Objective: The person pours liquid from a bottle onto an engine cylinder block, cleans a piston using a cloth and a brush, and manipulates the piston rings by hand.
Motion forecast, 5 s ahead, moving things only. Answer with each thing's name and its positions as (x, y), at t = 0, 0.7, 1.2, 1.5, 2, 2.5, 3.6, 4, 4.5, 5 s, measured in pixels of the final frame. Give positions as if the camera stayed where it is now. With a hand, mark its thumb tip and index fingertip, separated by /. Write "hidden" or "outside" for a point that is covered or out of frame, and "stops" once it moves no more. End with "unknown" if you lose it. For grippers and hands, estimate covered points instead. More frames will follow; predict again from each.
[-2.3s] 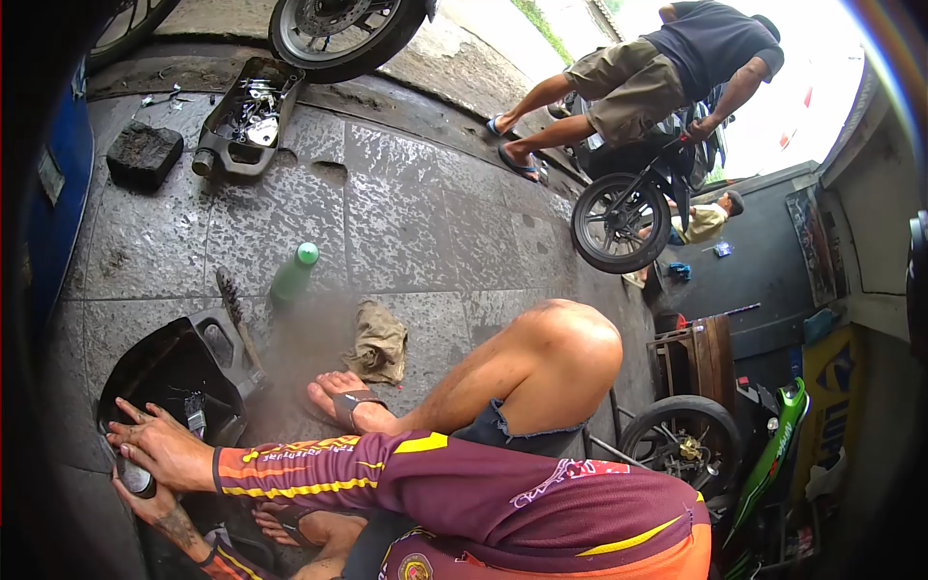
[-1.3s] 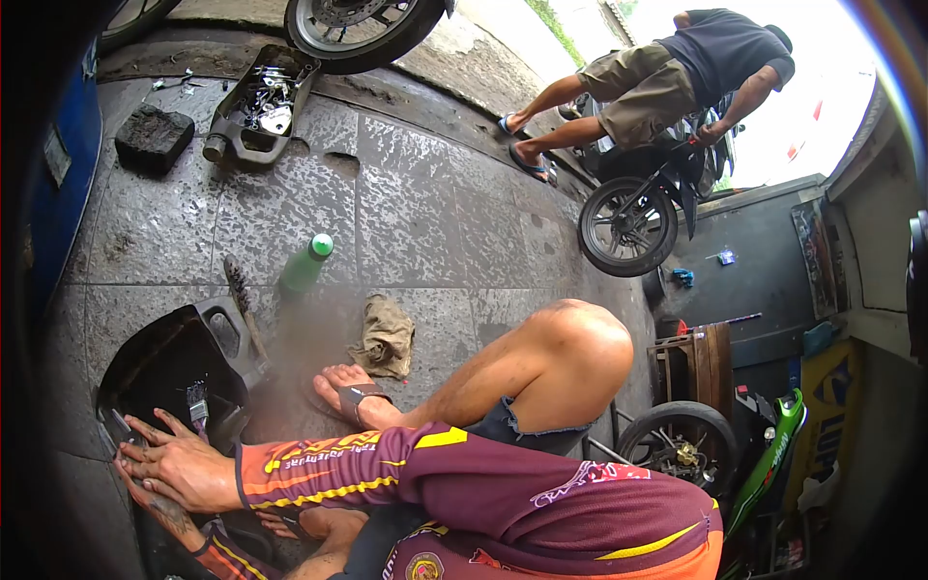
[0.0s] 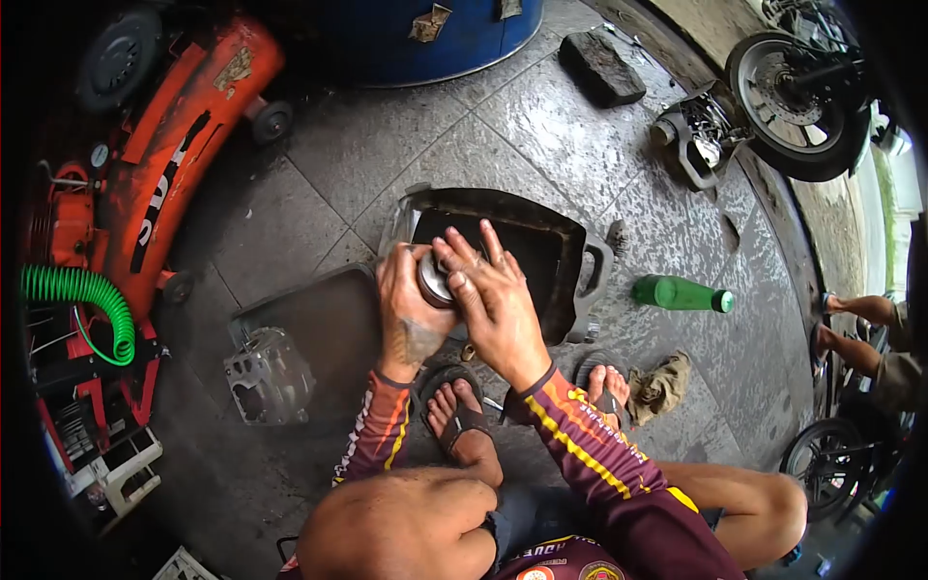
metal piston: (434, 278) (423, 279) (437, 279) (436, 263) (447, 280) (420, 261) (438, 274) (433, 276) stops
left hand: (466, 280)/(431, 251) (457, 278)/(426, 250) (472, 288)/(432, 253) (469, 282)/(431, 245) (477, 286)/(441, 253) (451, 264)/(428, 244) (386, 269)/(423, 254) (384, 266)/(406, 251) (393, 268)/(412, 263) (396, 271)/(414, 263)
right hand: (452, 280)/(438, 247) (430, 292)/(412, 256) (457, 272)/(441, 237) (444, 285)/(426, 249) (459, 263)/(444, 232) (472, 278)/(453, 249) (454, 305)/(453, 273) (450, 299)/(446, 266) (442, 309)/(432, 281) (444, 314)/(429, 291)

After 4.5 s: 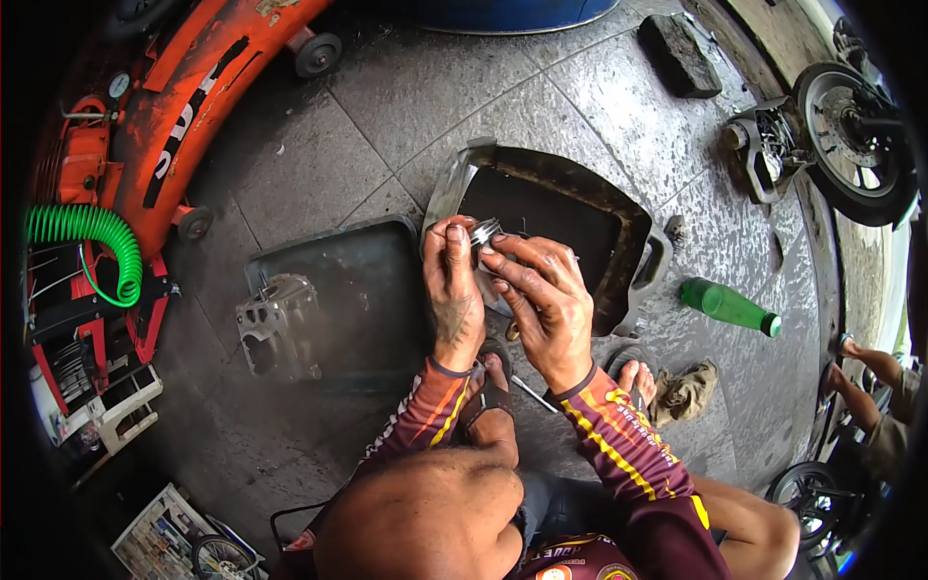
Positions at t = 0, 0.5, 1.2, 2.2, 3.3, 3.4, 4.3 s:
metal piston: (483, 246) (488, 247) (488, 241) (486, 241) (491, 265) (485, 257) (493, 263)
left hand: (449, 229)/(469, 224) (453, 232)/(472, 226) (441, 230)/(470, 226) (434, 231)/(472, 225) (424, 238)/(479, 228) (429, 239)/(481, 230) (445, 234)/(479, 230)
right hand: (502, 284)/(497, 251) (505, 290)/(494, 263) (499, 284)/(490, 254) (493, 287)/(487, 258) (524, 272)/(519, 247) (507, 290)/(499, 262) (520, 273)/(517, 242)

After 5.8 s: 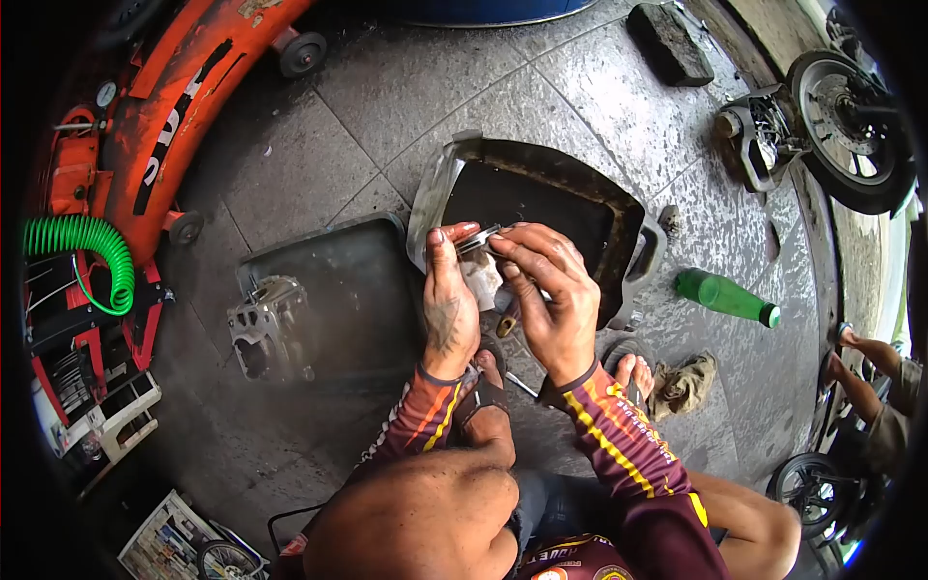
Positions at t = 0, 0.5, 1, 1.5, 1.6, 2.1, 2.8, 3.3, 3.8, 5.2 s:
left hand: (426, 235)/(470, 226) (420, 235)/(462, 222) (405, 226)/(464, 213) (410, 234)/(464, 220) (407, 232)/(460, 220) (412, 231)/(466, 224) (410, 230)/(466, 223) (406, 237)/(462, 227) (407, 235)/(464, 224) (430, 233)/(467, 228)
right hand: (504, 279)/(495, 252) (505, 278)/(498, 248) (538, 264)/(534, 236) (495, 272)/(488, 243) (491, 286)/(487, 260) (504, 285)/(498, 259) (505, 285)/(498, 263) (502, 277)/(497, 254) (504, 278)/(503, 249) (501, 275)/(492, 250)

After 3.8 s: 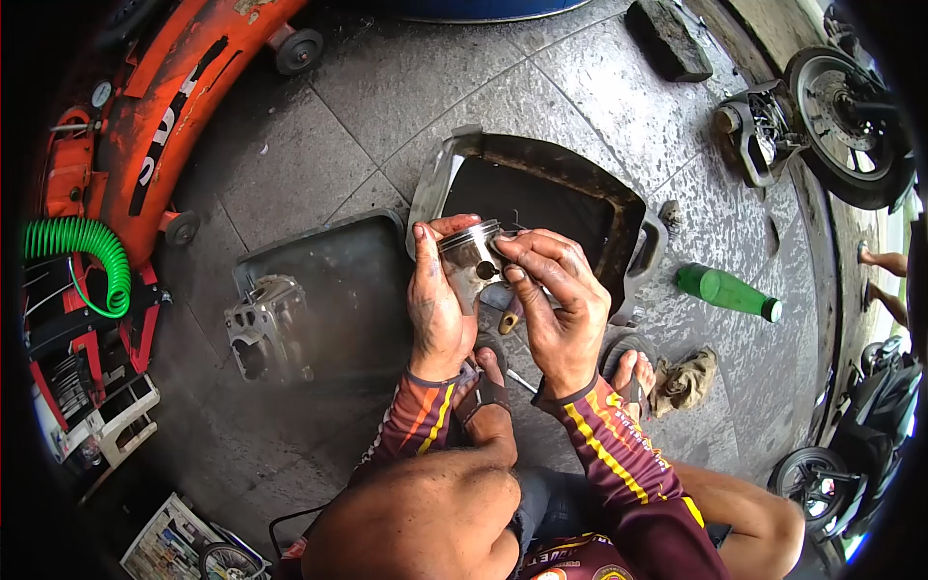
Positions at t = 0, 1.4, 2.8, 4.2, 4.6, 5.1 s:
thin piston ring piece: hidden hidden hidden (592, 213) (520, 222) (525, 224)
left hand: (407, 231)/(465, 220) (431, 229)/(468, 224) (502, 297)/(462, 193) (480, 249)/(450, 177) (515, 276)/(466, 183) (521, 283)/(440, 188)
right hand: (507, 273)/(506, 244) (504, 271)/(495, 245) (535, 254)/(526, 232) (599, 222)/(596, 202) (529, 256)/(519, 228) (520, 271)/(504, 243)

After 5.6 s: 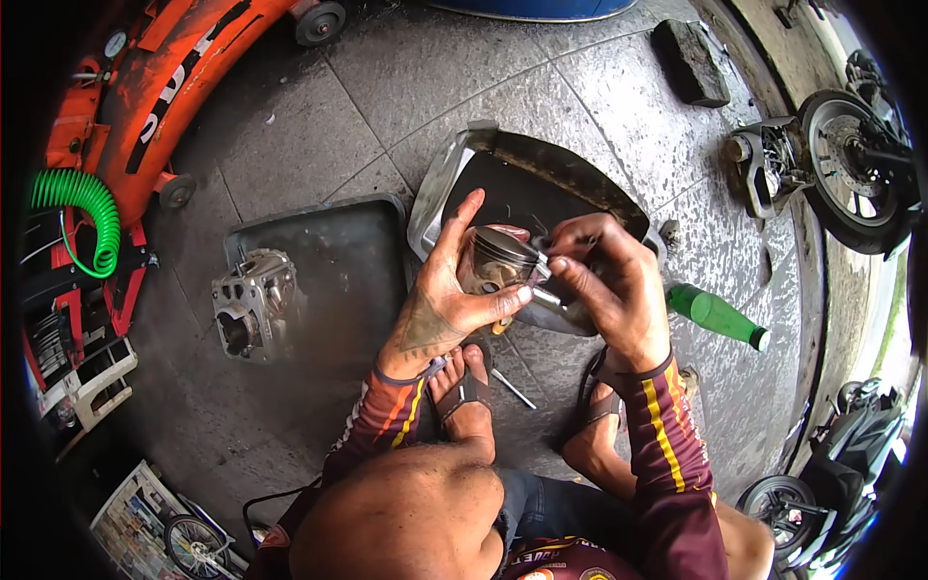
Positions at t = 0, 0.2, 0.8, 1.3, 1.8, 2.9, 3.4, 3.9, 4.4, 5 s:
metal piston: (500, 261) (501, 263) (512, 263) (514, 268) (523, 280) (493, 270) (481, 275) (473, 250) (497, 272) (497, 275)
thin piston ring piece: (541, 231) (533, 235) (531, 255) (519, 247) hidden (516, 255) (541, 250) (569, 224) (527, 240) (524, 248)
left hand: (525, 292)/(475, 187) (532, 295)/(477, 189) (516, 295)/(476, 173) (522, 291)/(475, 173) (527, 289)/(485, 177) (517, 288)/(475, 205) (497, 288)/(476, 202) (424, 224)/(492, 206) (474, 258)/(516, 225) (516, 281)/(519, 231)
right hand: (547, 274)/(556, 246) (547, 271)/(552, 242) (545, 267)/(554, 252) (537, 261)/(542, 249) (532, 266)/(540, 249) (532, 260)/(537, 249) (560, 257)/(564, 249) (585, 239)/(590, 232) (545, 250)/(547, 230) (538, 254)/(541, 242)

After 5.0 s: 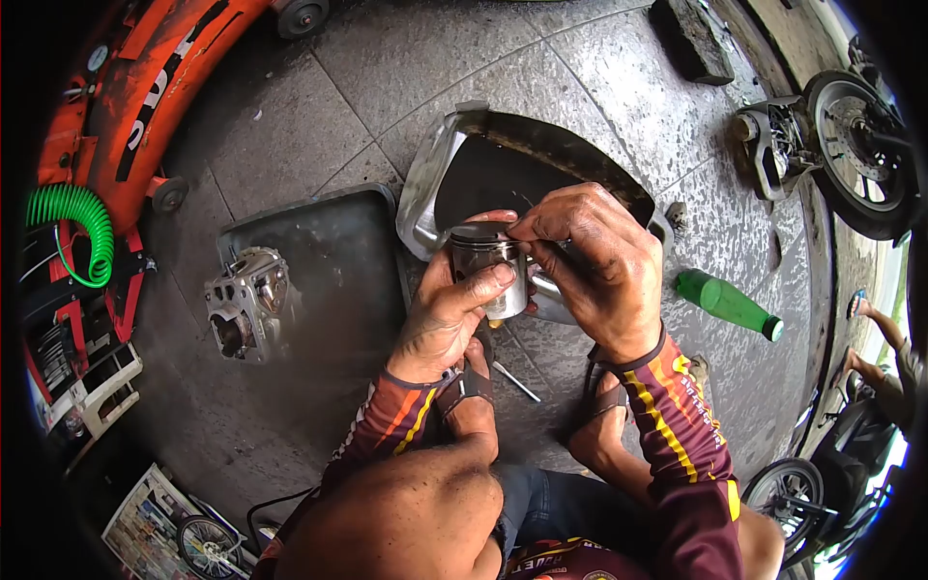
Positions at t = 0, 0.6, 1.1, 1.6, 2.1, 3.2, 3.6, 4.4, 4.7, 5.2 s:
metal piston: (489, 265) (476, 258) (477, 249) (469, 248) (471, 241) (476, 253) (470, 254) (476, 272) (470, 278) (464, 281)
thin piston ring piece: (515, 236) (494, 237) (504, 229) (491, 234) (474, 237) (502, 233) (488, 234) (504, 233) stops
left hand: (509, 272)/(512, 217) (515, 268)/(479, 210) (516, 259)/(470, 205) (513, 261)/(462, 205) (511, 257)/(455, 208) (512, 259)/(464, 206) (507, 261)/(469, 209) (481, 268)/(487, 207) (456, 278)/(491, 208) (431, 285)/(498, 218)
right hand: (532, 242)/(533, 229) (518, 249)/(524, 236) (527, 240)/(526, 221) (513, 243)/(514, 224) (497, 250)/(497, 230) (516, 237)/(521, 217) (512, 236)/(514, 219) (521, 239)/(524, 221) (521, 238)/(521, 221) (516, 244)/(518, 223)

